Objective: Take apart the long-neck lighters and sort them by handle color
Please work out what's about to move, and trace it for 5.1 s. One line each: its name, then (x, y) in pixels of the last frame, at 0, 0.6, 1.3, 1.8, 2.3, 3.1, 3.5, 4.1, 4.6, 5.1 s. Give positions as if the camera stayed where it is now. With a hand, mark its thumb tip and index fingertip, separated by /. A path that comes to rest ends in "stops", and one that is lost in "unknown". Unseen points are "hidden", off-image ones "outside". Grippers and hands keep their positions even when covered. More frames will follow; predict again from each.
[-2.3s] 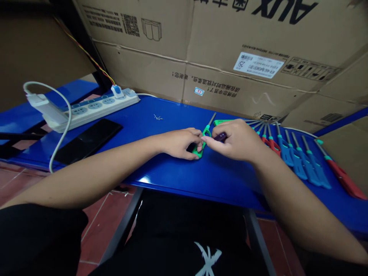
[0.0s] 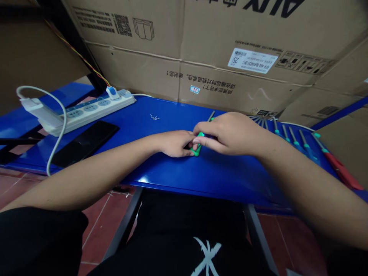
green long-neck lighter: (199, 143) (199, 144) (200, 144) (199, 147) (205, 136) stops
purple-handled screwdriver: (209, 136) (208, 139) (214, 137) (226, 128) (238, 120) (221, 120) (224, 119) (231, 119) (233, 119) (241, 114)
left hand: (193, 155)/(194, 152) (193, 153)/(194, 153) (196, 155)/(196, 152) (196, 154)/(194, 152) (192, 149)/(195, 152) (195, 146)/(193, 148) (199, 146)/(194, 145) (152, 113)/(146, 113) (152, 111)/(147, 114) (160, 110)/(157, 114)
right hand: (201, 141)/(196, 138) (206, 144)/(194, 141) (203, 141)/(199, 139) (200, 142)/(204, 143) (221, 119)/(216, 119) (211, 120)/(211, 123) (212, 120)/(211, 123) (215, 119)/(212, 120) (216, 119)/(212, 121) (219, 117)/(213, 114)

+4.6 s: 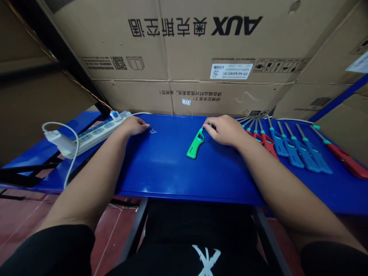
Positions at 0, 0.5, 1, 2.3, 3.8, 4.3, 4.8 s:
green long-neck lighter: (197, 143) (197, 143) (197, 143) (206, 122) (226, 129) (234, 129) (210, 137)
green long-neck lighter: (211, 126) (211, 126) (211, 126) (211, 126) (228, 133) (236, 136) (208, 147)
purple-handled screwdriver: (212, 126) (211, 123) (216, 147) (349, 161) hidden outside outside
bunch of red long-neck lighters: (264, 143) (264, 143) (264, 143) (264, 143) (264, 143) (279, 149) (270, 148)
left hand: (150, 127)/(146, 129) (157, 125)/(155, 128) (185, 144)/(187, 140) (199, 126)/(198, 122) (234, 134)/(226, 128) (239, 141)/(234, 131) (206, 153)/(210, 141)
right hand: (205, 126)/(204, 128) (206, 125)/(202, 122) (208, 144)/(205, 144) (332, 157)/(326, 150) unknown

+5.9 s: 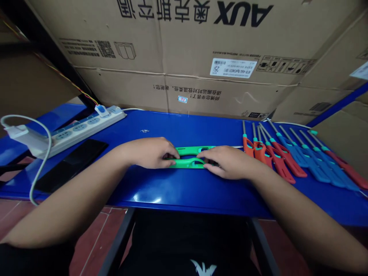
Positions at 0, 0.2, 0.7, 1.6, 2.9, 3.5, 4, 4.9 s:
green long-neck lighter: (194, 150) (192, 151) (192, 149) (193, 140) (197, 146) stops
green long-neck lighter: (191, 163) (193, 167) (193, 167) (193, 167) (193, 167) (201, 169) (201, 169) (196, 166)
left hand: (173, 165)/(177, 166) (174, 164)/(175, 164) (179, 154)/(181, 148) (182, 143)/(187, 136) (184, 147)/(188, 143) (201, 176)/(207, 162) (198, 173)/(201, 163) (191, 151)/(192, 145)
right hand: (204, 166)/(196, 161) (207, 159)/(202, 158) (202, 151)/(200, 152) (202, 148)/(206, 147) (217, 159)/(218, 148) (204, 181)/(210, 173) (204, 179)/(212, 174) (208, 145)/(204, 141)

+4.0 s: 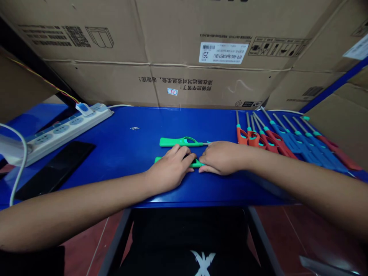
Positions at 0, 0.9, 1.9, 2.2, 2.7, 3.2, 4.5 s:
green long-neck lighter: (195, 163) (190, 160) (190, 160) (190, 160) (190, 160) (190, 160) (181, 159)
left hand: (192, 167)/(195, 158) (183, 146)/(185, 139) unknown
right hand: (198, 173)/(207, 168) (200, 138)/(197, 135) (193, 144)/(189, 139) (194, 142)/(189, 137) (195, 143)/(191, 137) (199, 124)/(194, 122) (197, 165)/(190, 160)

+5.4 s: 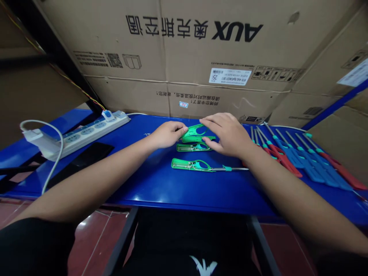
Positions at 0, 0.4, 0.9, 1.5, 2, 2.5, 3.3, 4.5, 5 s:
green lighter handle cover: (197, 139) (197, 139) (195, 140) (200, 138) (214, 130) (218, 124) (222, 126) stops
green lighter handle cover: (197, 130) (198, 135) (195, 138) (199, 137) (214, 129) (218, 124) (222, 125) stops
teal lighter trigger: (199, 146) (199, 146) (199, 146) (199, 146) (199, 146) (199, 146) (198, 145) (204, 150) (194, 138)
teal lighter trigger: (198, 166) (198, 166) (198, 166) (198, 166) (198, 166) (198, 166) (198, 166) (206, 155) (196, 139)
left hand: (188, 130)/(185, 138) (193, 130)/(192, 134) (182, 143)/(187, 136) (186, 143)/(190, 136) (190, 133)/(189, 130) (184, 143)/(184, 140) (185, 153)/(185, 148) (184, 173)/(184, 167) (189, 160)/(186, 157)
right hand: (205, 138)/(200, 123) (204, 139)/(200, 130) (206, 145)/(203, 137) (209, 143)/(206, 137) (221, 137)/(219, 131) (219, 130)/(216, 125) (200, 148)/(201, 149) (210, 154)/(211, 158) (201, 141)/(200, 140)

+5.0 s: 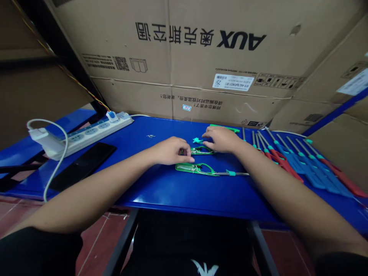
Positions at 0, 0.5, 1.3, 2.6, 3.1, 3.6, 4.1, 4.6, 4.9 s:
clear lighter fuel tank: (190, 150) (189, 151) (188, 163) (188, 163) (188, 162) (189, 162) (164, 158) (162, 159) (162, 159)
clear lighter fuel tank: (186, 167) (186, 167) (186, 167) (191, 166) (190, 165) (191, 166) (165, 161) stops
left hand: (192, 163)/(189, 159) (188, 155)/(187, 151) (185, 166)/(187, 160) (188, 168)/(189, 165) (190, 166)/(192, 164) (192, 169)/(193, 169) (167, 163)/(168, 162) (159, 131)/(145, 138) (163, 134)/(153, 139)
right hand: (203, 143)/(202, 142) (200, 153)/(200, 155) (201, 161)/(203, 162) (199, 173)/(199, 169) (197, 166)/(202, 173) (197, 167)/(207, 174) (195, 146)/(201, 153) (194, 143)/(198, 149) (204, 142)/(207, 148)

